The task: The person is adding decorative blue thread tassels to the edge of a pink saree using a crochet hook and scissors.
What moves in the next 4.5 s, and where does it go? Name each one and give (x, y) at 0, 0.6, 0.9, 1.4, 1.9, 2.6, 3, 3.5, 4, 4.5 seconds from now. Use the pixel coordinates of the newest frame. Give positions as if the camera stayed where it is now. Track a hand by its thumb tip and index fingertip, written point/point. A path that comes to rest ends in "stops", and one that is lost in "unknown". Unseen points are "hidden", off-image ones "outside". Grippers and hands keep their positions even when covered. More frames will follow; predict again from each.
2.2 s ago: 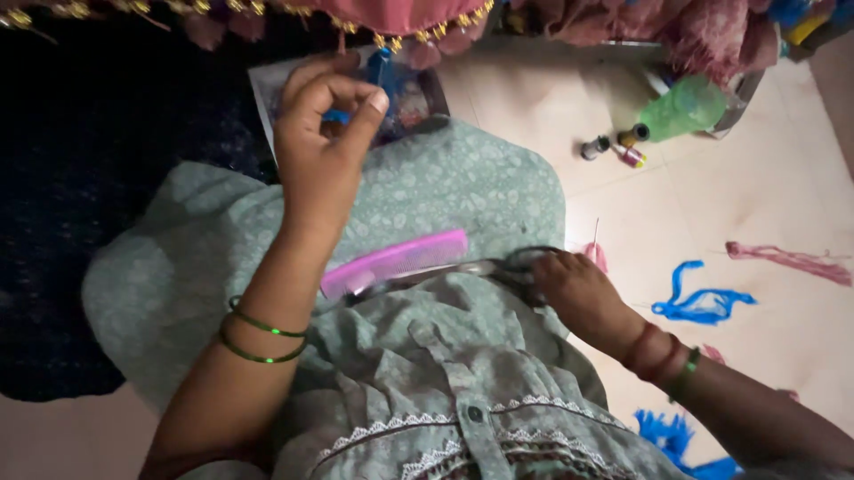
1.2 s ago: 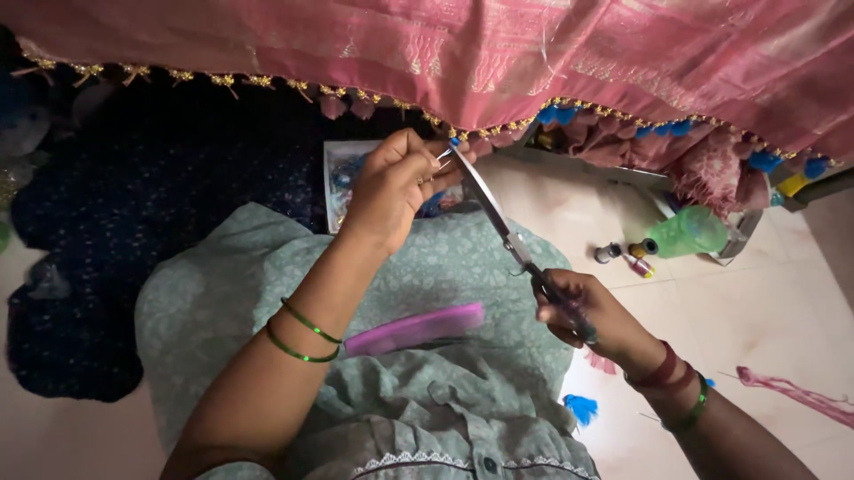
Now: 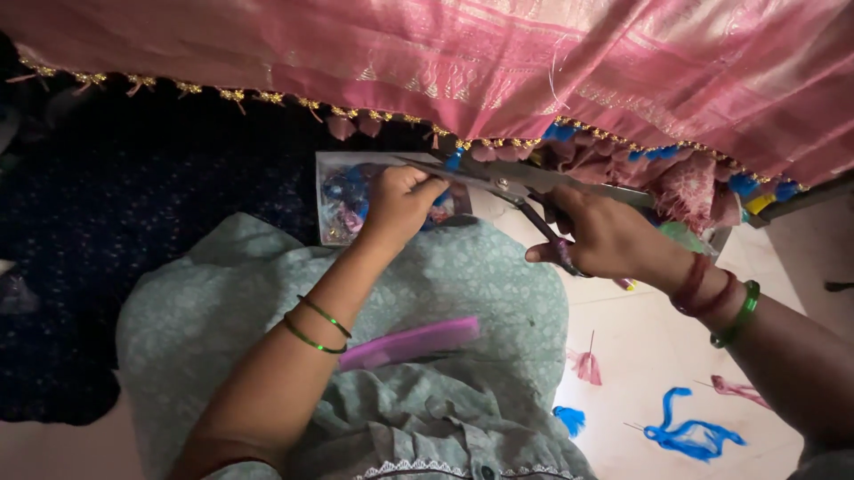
black-handled scissors: (507, 191) (505, 192) (514, 226) (493, 303) (530, 303) stops
blue thread bundle with needle: (444, 180) (445, 179) (414, 216) (357, 287) (353, 303) (590, 245) (576, 247) (564, 251) (540, 245) (490, 289)
pink saree with beaded edge: (447, 64) (447, 64) (447, 64) (447, 64) (447, 64) (462, 92) (473, 91) (484, 76) (473, 80) (483, 70)
left hand: (445, 180)/(453, 185) (444, 178)/(445, 181) (420, 202)/(418, 206) (368, 296)/(377, 297) (339, 310)/(348, 310) (467, 149)/(472, 141) (457, 160)/(472, 158) (457, 157)/(456, 133) (464, 161)/(473, 159) (491, 274)/(489, 260)
right hand: (530, 262)/(563, 223) (523, 265)/(561, 232) (538, 290)/(559, 266) (548, 330)/(529, 313) (382, 283)/(369, 277) (611, 222)/(614, 212) (599, 234)/(602, 225) (591, 239)/(592, 228) (565, 229)/(601, 193) (503, 257)/(503, 245)

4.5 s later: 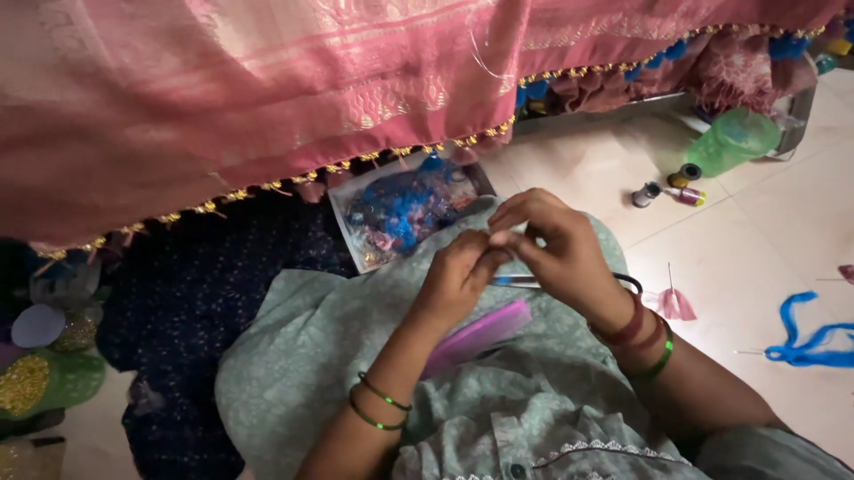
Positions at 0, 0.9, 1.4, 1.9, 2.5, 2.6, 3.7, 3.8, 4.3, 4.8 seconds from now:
blue thread bundle with needle: (502, 277) (476, 258) (447, 233) (396, 224) (388, 183) (393, 171) (411, 241) (415, 255) (410, 239) (411, 253)
pink saree with beaded edge: (414, 73) (389, 82) (376, 89) (369, 88) (346, 90) (345, 89) (356, 92) (361, 91) (365, 92) (366, 99)
left hand: (502, 261)/(498, 247) (419, 195)/(423, 192) (431, 213)/(433, 210) (433, 208)/(429, 210) (418, 219)/(424, 209) (418, 217)/(420, 210) (405, 214)/(413, 216) (401, 215)/(409, 204) (398, 223)/(404, 224) (390, 229)/(392, 219)
right hand: (500, 245)/(496, 234) (474, 235)/(471, 220) (455, 212)/(444, 201) (432, 201)/(423, 192) (417, 75)/(423, 59) (430, 40)/(439, 20) (495, 210)/(507, 195) (481, 268)/(486, 254) (484, 272)/(484, 261) (450, 294)/(446, 287)

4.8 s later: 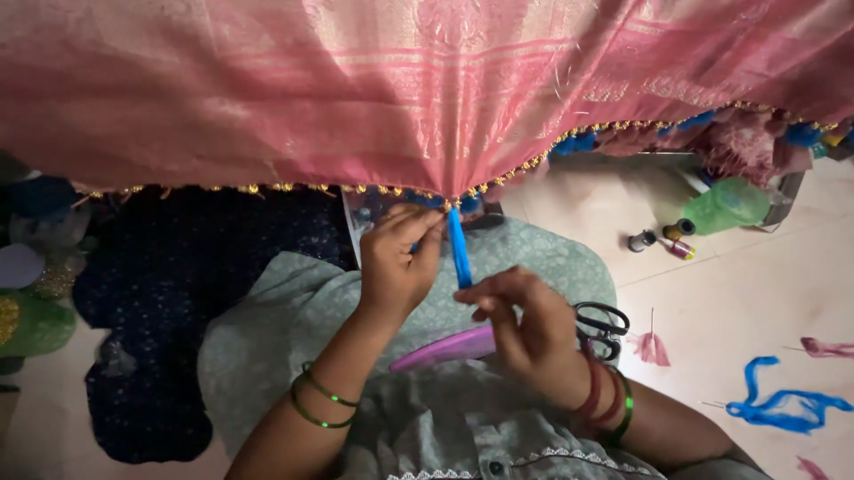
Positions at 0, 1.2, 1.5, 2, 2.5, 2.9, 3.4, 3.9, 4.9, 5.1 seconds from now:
blue thread bundle with needle: (459, 248) (452, 239) (467, 234) (461, 251) (470, 256) (463, 263) (449, 258) (439, 236) (463, 234) (450, 209)
pink saree with beaded edge: (447, 93) (449, 75) (457, 77) (440, 82) (445, 87) (445, 94) (441, 98) (435, 92) (442, 119) (431, 139)
left hand: (437, 222)/(440, 212) (436, 245)/(434, 228) (461, 194)/(477, 204) (450, 190)/(461, 202) (443, 212)/(446, 199) (436, 213)/(436, 204) (434, 223)/(454, 219) (433, 215)/(450, 221) (460, 198)/(467, 208) (454, 182)/(461, 186)
right hand: (491, 293)/(490, 285) (461, 205)/(446, 226) (481, 238)/(458, 255) (478, 290)/(463, 302) (485, 319)/(470, 308) (475, 333)/(463, 335) (467, 324)/(456, 313) (474, 231)/(469, 217) (458, 223)/(447, 224) (470, 223)/(466, 206)

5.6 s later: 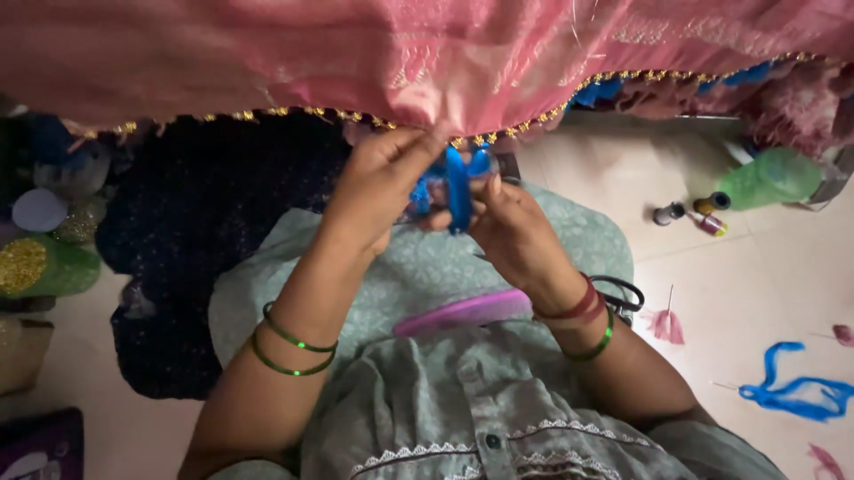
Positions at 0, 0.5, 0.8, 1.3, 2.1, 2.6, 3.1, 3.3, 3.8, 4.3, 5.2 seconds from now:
pink plastic comb: (463, 312) (463, 312) (463, 312) (463, 312) (463, 312) (463, 312) (481, 310) (587, 181) (561, 182) (562, 173) (532, 227)
blue thread bundle with needle: (458, 191) (469, 209) (450, 218) (460, 198) (464, 221) (464, 197) (471, 194) (459, 182) (460, 183) (459, 177) (458, 204)
pink saree with beaded edge: (447, 64) (461, 59) (458, 60) (459, 51) (473, 52) (462, 91) (480, 67) (472, 59) (462, 27) (459, 29) (458, 34)
left hand: (440, 133)/(456, 154) (448, 171)/(456, 161) (452, 172)/(469, 173) (454, 179)/(472, 182) (472, 178)/(480, 169) (474, 168)/(483, 168) (481, 152)/(491, 170) (477, 147)/(489, 163) (465, 153)/(474, 170) stops
right hand: (498, 181)/(453, 188) (476, 215)/(457, 228) (450, 236)/(436, 253) (492, 188)/(483, 178) (477, 186)/(460, 194) (480, 273)/(473, 269) (483, 325)/(466, 312) (542, 221)/(511, 198) (553, 196)/(510, 179) (544, 199)/(506, 184) (525, 243)/(497, 232)

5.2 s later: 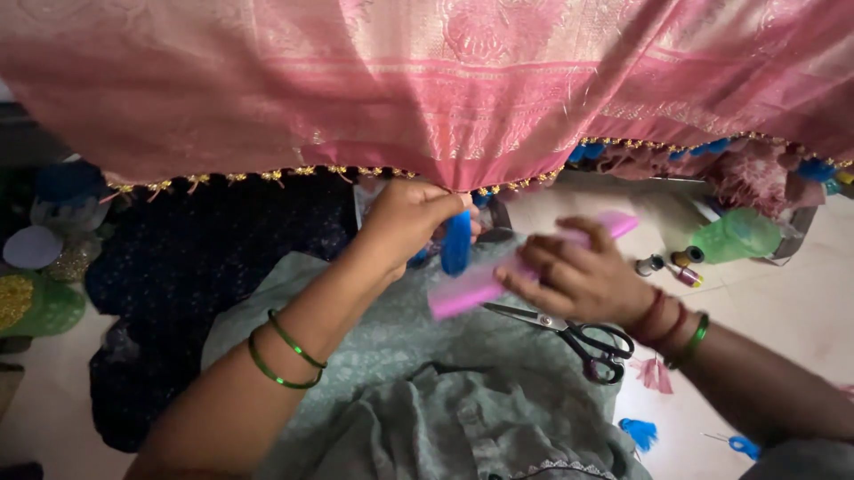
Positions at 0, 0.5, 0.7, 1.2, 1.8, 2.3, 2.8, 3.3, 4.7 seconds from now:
pink plastic comb: (531, 265) (455, 354) stops
blue thread bundle with needle: (456, 243) (454, 260) (465, 256) (468, 258) (466, 263) (460, 246) (477, 233) (483, 254) (457, 228)
left hand: (463, 200)/(471, 215) (457, 242)/(463, 238) (464, 251)/(456, 243) (457, 214)/(478, 225) (455, 225)/(463, 219) (455, 235)/(470, 238) (466, 231)/(467, 221) (465, 235)/(478, 234) (441, 217)/(456, 216)
right hand: (519, 280)/(495, 270) (473, 223)/(460, 220) (475, 217)/(459, 228) (489, 252)/(460, 266) (473, 276)/(458, 294) (485, 251)/(476, 233) (483, 236)/(468, 248) (496, 257)/(498, 251) (800, 283)/(803, 265)

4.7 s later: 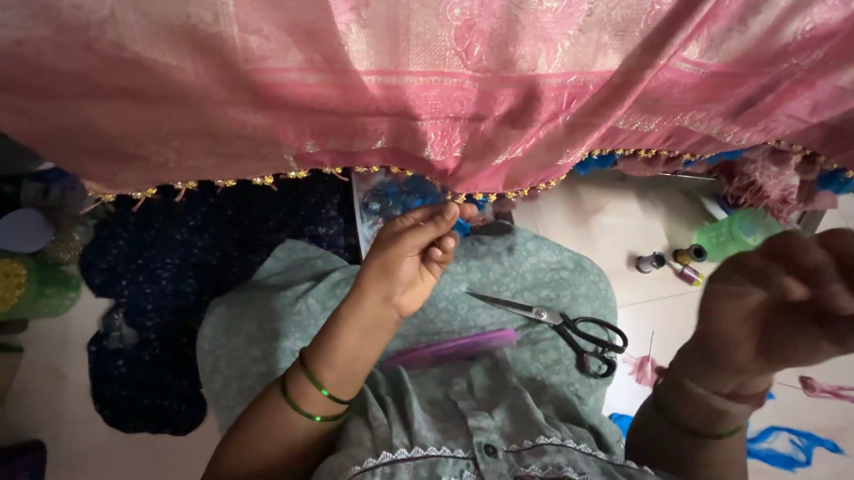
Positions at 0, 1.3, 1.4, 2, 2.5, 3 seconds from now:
blue thread bundle with needle: (462, 224) (470, 243) (471, 245) (462, 236) (456, 238) (456, 266)
pink saree with beaded edge: (467, 93) (462, 114) (461, 116) (452, 115) (449, 119) (439, 113)
left hand: (446, 211)/(461, 211) (459, 220)/(474, 220) (457, 218)/(473, 219) (449, 213)/(465, 214) (458, 216)/(468, 223) (459, 234)/(471, 237)
right hand: (810, 297)/(814, 280) (500, 282)/(484, 263) (502, 283)/(489, 266) (527, 310)/(512, 300) (578, 325)/(577, 300) (551, 218)/(548, 145)

